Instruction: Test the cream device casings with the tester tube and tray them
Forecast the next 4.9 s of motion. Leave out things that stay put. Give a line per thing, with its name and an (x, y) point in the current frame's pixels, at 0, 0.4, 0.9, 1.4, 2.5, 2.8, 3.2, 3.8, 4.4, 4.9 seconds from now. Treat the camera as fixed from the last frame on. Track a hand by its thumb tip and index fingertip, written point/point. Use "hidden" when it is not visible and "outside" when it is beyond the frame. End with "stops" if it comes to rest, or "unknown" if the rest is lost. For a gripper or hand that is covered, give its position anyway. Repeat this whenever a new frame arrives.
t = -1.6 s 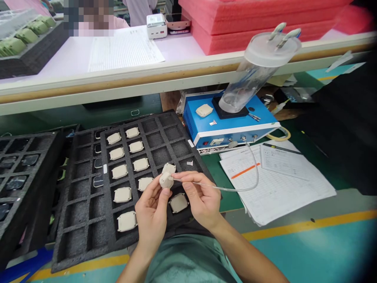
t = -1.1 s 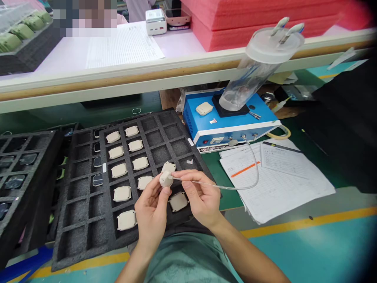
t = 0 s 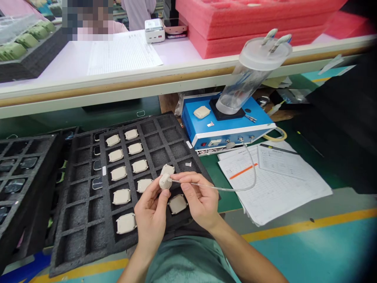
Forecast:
clear tester tube: (238, 190) (237, 189) (237, 189) (237, 189) (243, 198) (225, 190) (222, 199) (234, 221) (240, 214) (277, 235)
cream device casing: (165, 182) (165, 181) (165, 181) (165, 181) (157, 175) (161, 156) stops
cream device casing: (168, 170) (168, 170) (168, 170) (168, 170) (168, 170) (168, 170) (165, 175) (156, 191) (162, 196) (155, 188)
small white tape piece: (188, 164) (188, 164) (188, 164) (188, 164) (188, 164) (188, 164) (188, 165) (166, 186) hidden hidden
left hand: (168, 187)/(163, 176) (168, 187)/(162, 175) (168, 187)/(162, 176) (168, 187)/(163, 175) (156, 175)/(154, 161) (157, 155)/(159, 149) (165, 177)/(164, 173) (157, 188)/(154, 182) (164, 194)/(159, 187) (155, 189)/(153, 182)
right hand: (183, 184)/(179, 184) (183, 182)/(177, 183) (183, 182)/(177, 183) (183, 183)/(178, 183) (191, 187)/(189, 177) (195, 168)/(192, 169) (191, 164)/(189, 165) (172, 189)/(164, 194) (168, 191)/(171, 186) (233, 214)/(220, 229)

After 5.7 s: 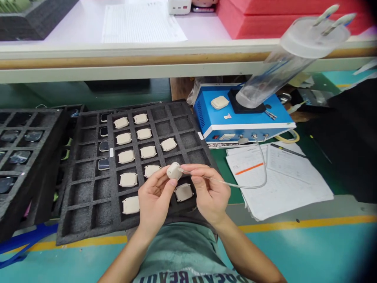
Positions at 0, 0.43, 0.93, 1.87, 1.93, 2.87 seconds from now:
clear tester tube: (247, 187) (247, 186) (248, 185) (249, 180) (250, 180) (231, 167)

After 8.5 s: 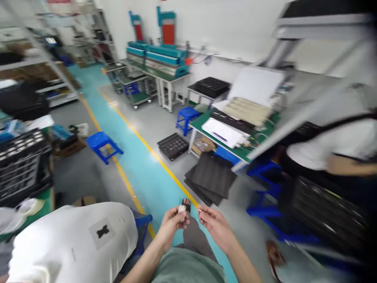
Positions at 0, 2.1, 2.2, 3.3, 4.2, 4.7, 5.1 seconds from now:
cream device casing: (182, 210) hidden (37, 146) (42, 148) (37, 147) stops
right hand: (199, 211)/(197, 206) (37, 143)/(38, 145) (41, 141)/(42, 143) (33, 144)/(33, 146) stops

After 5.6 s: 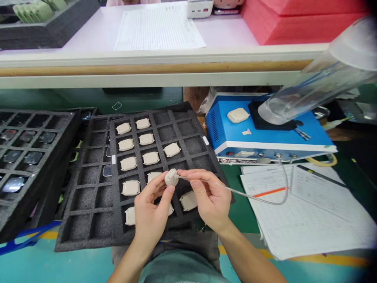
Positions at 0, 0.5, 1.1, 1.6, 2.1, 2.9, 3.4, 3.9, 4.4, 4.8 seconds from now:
clear tester tube: (254, 198) (259, 193) (260, 193) (261, 193) (263, 197) (261, 195) (278, 206) (242, 190) (264, 210) (275, 200)
cream device casing: (171, 178) (169, 174) (169, 173) (169, 173) (172, 175) (170, 174) (181, 177) (182, 181) (180, 177) (180, 177)
cream device casing: (107, 171) (107, 171) (107, 171) (107, 171) (107, 171) (107, 171) (107, 171) (107, 171) (105, 180) (91, 174)
left hand: (175, 185)/(171, 173) (175, 181)/(166, 169) (174, 180)/(165, 169) (176, 180)/(166, 169) (176, 184)/(170, 171) (176, 183)/(169, 171) (173, 181)/(178, 168) (184, 196)/(184, 184) (109, 181)/(109, 178) (90, 181)/(97, 167)
right hand: (193, 180)/(187, 179) (194, 174)/(185, 173) (194, 173)/(184, 171) (194, 174)/(185, 171) (193, 176)/(186, 175) (193, 175)/(184, 173) (213, 174)/(206, 171) (205, 180)/(202, 177) (198, 177)/(195, 172) (204, 176)/(198, 173)

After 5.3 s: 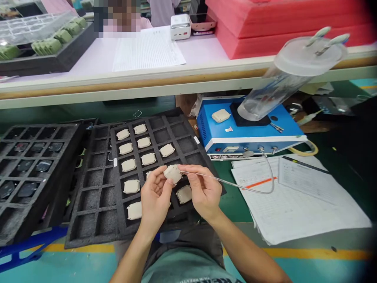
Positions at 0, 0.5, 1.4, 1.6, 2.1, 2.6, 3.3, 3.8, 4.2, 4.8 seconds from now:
cream device casing: (173, 175) (168, 174) (168, 174) (168, 174) (166, 173) (166, 172) (167, 173) (167, 172) (167, 173) (160, 134)
left hand: (173, 177)/(165, 167) (171, 177)/(165, 167) (171, 178)/(166, 167) (172, 178)/(166, 167) (171, 177)/(164, 166) (171, 176)/(164, 166) (172, 177)/(166, 167) (172, 176)/(165, 166) (171, 176)/(164, 166) (156, 139)/(158, 132)

